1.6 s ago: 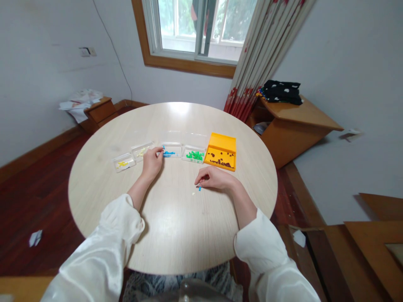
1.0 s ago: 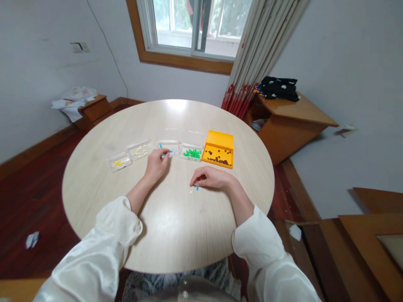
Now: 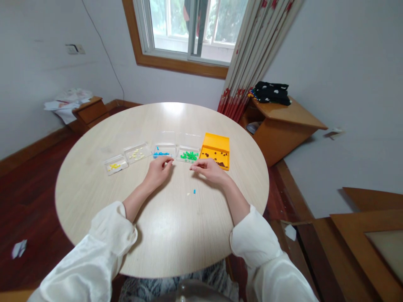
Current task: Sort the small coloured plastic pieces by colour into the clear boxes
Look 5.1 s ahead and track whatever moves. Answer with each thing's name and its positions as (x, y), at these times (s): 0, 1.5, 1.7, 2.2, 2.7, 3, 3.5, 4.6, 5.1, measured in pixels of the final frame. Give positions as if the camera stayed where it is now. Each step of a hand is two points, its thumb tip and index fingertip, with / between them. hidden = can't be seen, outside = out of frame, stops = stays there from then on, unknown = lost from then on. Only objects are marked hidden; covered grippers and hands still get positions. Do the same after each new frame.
small blue plastic piece: (195, 192) (195, 192) (195, 192) (192, 189) (192, 179) (191, 172) (191, 162) (179, 164) (157, 152)
small cream plastic piece: (188, 194) (184, 186) (175, 168) (155, 151) hidden hidden hidden hidden hidden
left hand: (171, 163)/(174, 162) (185, 187)/(184, 189) (175, 169)/(174, 171) (154, 150)/(155, 150) (134, 149)/(136, 148) (132, 149)/(136, 148) (165, 157)/(167, 155) (177, 166)/(178, 167) (156, 153)/(156, 154)
right hand: (189, 169)/(190, 172) (195, 192)/(192, 188) (195, 197)/(191, 190) (195, 194)/(195, 193) (191, 184)/(190, 186) (191, 173)/(188, 174) (190, 162)/(194, 161) (184, 169)/(189, 170) (180, 177)/(183, 176)

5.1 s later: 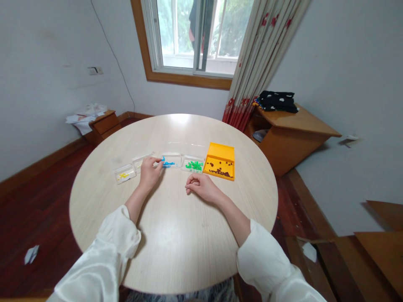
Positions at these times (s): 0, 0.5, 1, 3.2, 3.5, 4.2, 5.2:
left hand: (162, 162)/(162, 164) (165, 162)/(165, 161) (162, 161)/(163, 162) (178, 190)/(171, 177) (177, 190)/(171, 176) unknown
right hand: (185, 187)/(188, 186) (186, 188)/(185, 188) (190, 182)/(188, 184) (231, 156)/(235, 150) (234, 161)/(233, 155) (241, 168)/(235, 162) (212, 175)/(215, 162)

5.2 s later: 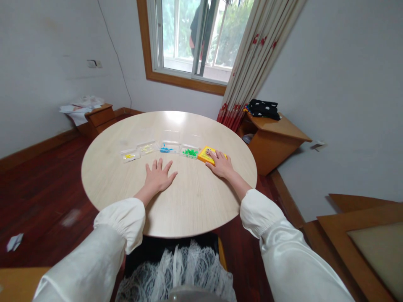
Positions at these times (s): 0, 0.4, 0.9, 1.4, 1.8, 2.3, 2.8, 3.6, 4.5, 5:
yellow plastic case: (210, 156) (211, 156) (227, 156) stops
clear box of green pieces: (190, 152) (190, 152) (190, 152) (190, 152) (186, 150) (188, 151) (198, 148) stops
clear box of blue pieces: (169, 148) (169, 148) (169, 148) (169, 148) (169, 148) (169, 148) (169, 148) (167, 145) (175, 142) (185, 141)
right hand: (206, 162)/(209, 152) (204, 161)/(209, 151) (209, 158)/(219, 143) (189, 156)/(185, 133) (191, 157)/(186, 148) (190, 158)/(187, 148) (194, 157)/(198, 149) (172, 147)/(167, 138) (178, 150)/(176, 141) (160, 155)/(147, 128)

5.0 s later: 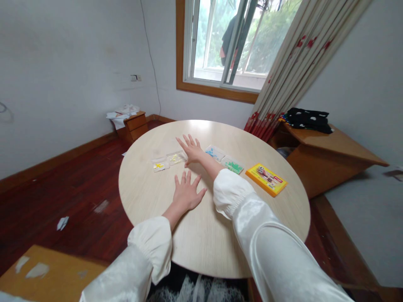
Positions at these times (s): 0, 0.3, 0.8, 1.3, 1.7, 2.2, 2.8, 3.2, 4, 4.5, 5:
clear box of cream pieces: (176, 159) (176, 159) (175, 158) (182, 155) (194, 153) stops
clear box of yellow pieces: (160, 165) (160, 165) (160, 165) (160, 165) (160, 165) (157, 166) (157, 167) (159, 168) (191, 150) stops
right hand: (187, 166)/(178, 138) (181, 162)/(168, 140) (182, 162)/(175, 155) (186, 162)/(183, 154) (162, 169)/(160, 145) (159, 168)/(155, 165) (164, 169)/(156, 163) (157, 171)/(155, 162) (192, 155)/(188, 145) (197, 155)/(194, 145) (197, 159)/(193, 148)

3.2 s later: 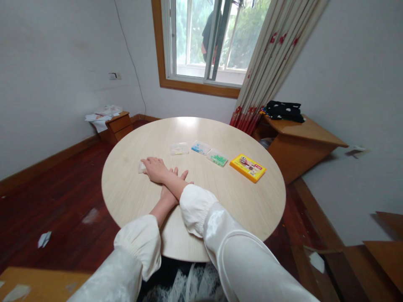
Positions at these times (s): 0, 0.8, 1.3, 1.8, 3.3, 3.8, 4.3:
clear box of blue pieces: (201, 148) (201, 148) (201, 148) hidden (197, 138) (217, 155) (219, 158)
clear box of cream pieces: (179, 148) (179, 148) (179, 148) (180, 150) (197, 135) (216, 151) (219, 153)
clear box of yellow pieces: (145, 168) (177, 147) (181, 146) (180, 147) (199, 131) (216, 146) (217, 148)
right hand: (144, 171)/(141, 162) (179, 153)/(174, 142) (184, 152)/(181, 142) (184, 156)/(180, 145) (199, 143)/(201, 124) (217, 158)/(214, 140) (219, 161)/(214, 142)

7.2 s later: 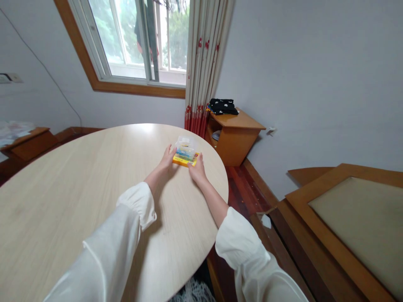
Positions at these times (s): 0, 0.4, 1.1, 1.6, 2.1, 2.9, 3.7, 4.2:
left hand: (176, 146)/(174, 143) (178, 144)/(179, 140) (140, 174)/(132, 182) (114, 196)/(109, 199) (124, 186)/(122, 181) (136, 192)/(129, 181) (134, 192)/(128, 181) (103, 193)/(92, 205)
right hand: (187, 162)/(198, 149) (186, 160)/(196, 148) (180, 173)/(186, 182) (148, 179)/(149, 186) (141, 178)/(143, 169) unknown

